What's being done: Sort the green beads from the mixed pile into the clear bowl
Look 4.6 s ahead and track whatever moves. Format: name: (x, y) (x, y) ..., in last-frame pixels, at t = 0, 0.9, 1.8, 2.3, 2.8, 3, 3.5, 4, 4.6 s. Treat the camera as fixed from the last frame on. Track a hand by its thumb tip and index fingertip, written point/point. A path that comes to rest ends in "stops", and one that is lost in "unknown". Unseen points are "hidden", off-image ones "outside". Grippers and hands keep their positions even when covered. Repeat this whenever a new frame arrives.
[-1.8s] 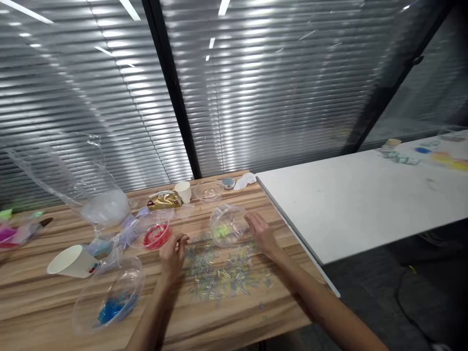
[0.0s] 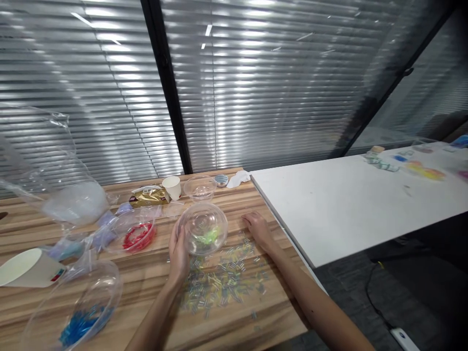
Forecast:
clear plastic bowl with green beads: (202, 229) (192, 225) (214, 241) (216, 239) (234, 216) (229, 216) (224, 217) stops
left hand: (183, 226)/(181, 216) (170, 226)/(170, 216) (195, 237)/(194, 224) (189, 235)/(203, 225) (223, 269)/(222, 271) (223, 291)/(224, 282) (217, 290)/(223, 286) (215, 282)/(221, 288) (220, 278)/(220, 288)
right hand: (245, 219)/(241, 222) (245, 220)/(243, 224) (228, 245)/(224, 245) (237, 237)/(228, 226) (259, 219)/(250, 221) (253, 217)/(245, 219) (245, 216)/(239, 218) stops

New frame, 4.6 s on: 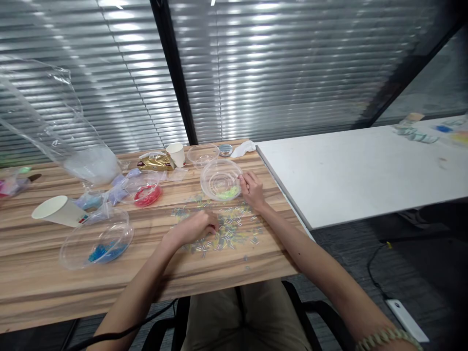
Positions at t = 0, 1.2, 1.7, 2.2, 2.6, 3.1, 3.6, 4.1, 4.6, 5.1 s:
left hand: (216, 230)/(216, 237) (215, 214)/(215, 215) (210, 226)/(212, 231) (212, 223)/(214, 228) (213, 225)/(216, 229) (213, 223)/(214, 226) (212, 222)/(213, 226) (210, 220)/(211, 225) (206, 215)/(211, 220) (205, 215)/(210, 220)

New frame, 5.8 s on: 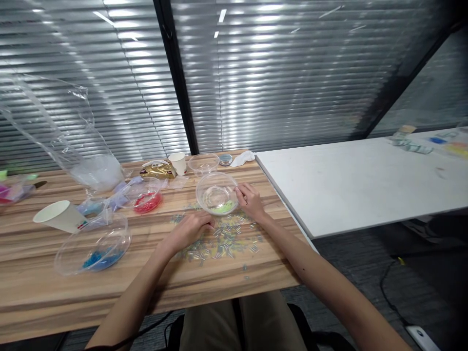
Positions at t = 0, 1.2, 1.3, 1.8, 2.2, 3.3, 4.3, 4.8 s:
left hand: (208, 223)/(211, 230) (211, 229)/(213, 233) stops

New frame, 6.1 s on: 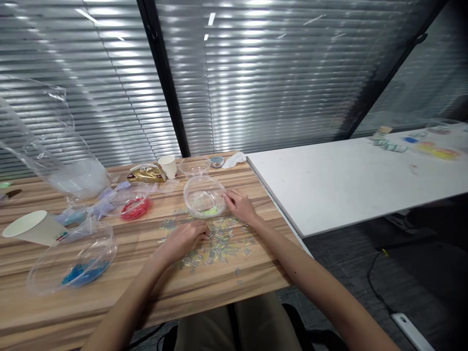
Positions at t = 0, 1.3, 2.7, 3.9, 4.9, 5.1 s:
left hand: (205, 234)/(205, 240) (206, 234)/(206, 240) (205, 235)/(204, 241) (209, 236)/(208, 242) (215, 237)/(210, 243) (196, 225)/(195, 233)

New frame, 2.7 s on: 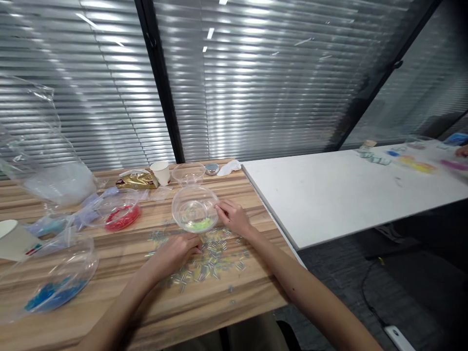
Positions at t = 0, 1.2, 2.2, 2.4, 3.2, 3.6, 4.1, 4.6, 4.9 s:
clear plastic bowl with green beads: (195, 210) (195, 212) (204, 211) (203, 211) (197, 221) (203, 222) (197, 217) (193, 216) (191, 217)
left hand: (198, 248)/(196, 255) (201, 249)/(200, 256) (208, 251)/(203, 257) (188, 238)/(187, 247) (176, 214)/(177, 208) (179, 215)/(183, 210) (176, 212)/(175, 203) (173, 215)/(174, 206) (171, 213)/(172, 204)
right hand: (218, 208)/(215, 213) (219, 208)/(214, 213) (227, 207)/(222, 211) (225, 206)/(222, 212) (219, 214)/(216, 221) (226, 214)/(217, 207) (223, 215)/(214, 204) (218, 217)/(215, 196) (217, 222)/(212, 200)

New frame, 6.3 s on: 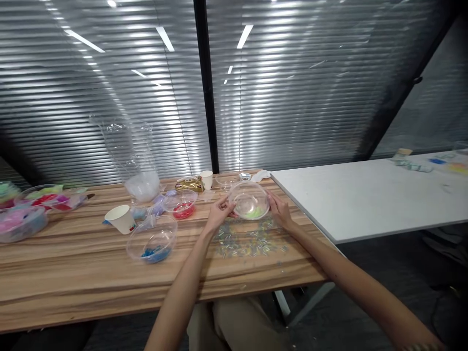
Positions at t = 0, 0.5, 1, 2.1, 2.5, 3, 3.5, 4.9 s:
clear plastic bowl with green beads: (248, 202) (252, 200) (247, 194) (255, 196) stops
left hand: (237, 204)/(232, 193) (242, 207)/(233, 192) (232, 185)/(232, 184) (238, 194)/(234, 186) (224, 215)/(229, 215) (222, 217)/(228, 218) (221, 217)/(227, 218) (221, 219)/(226, 221)

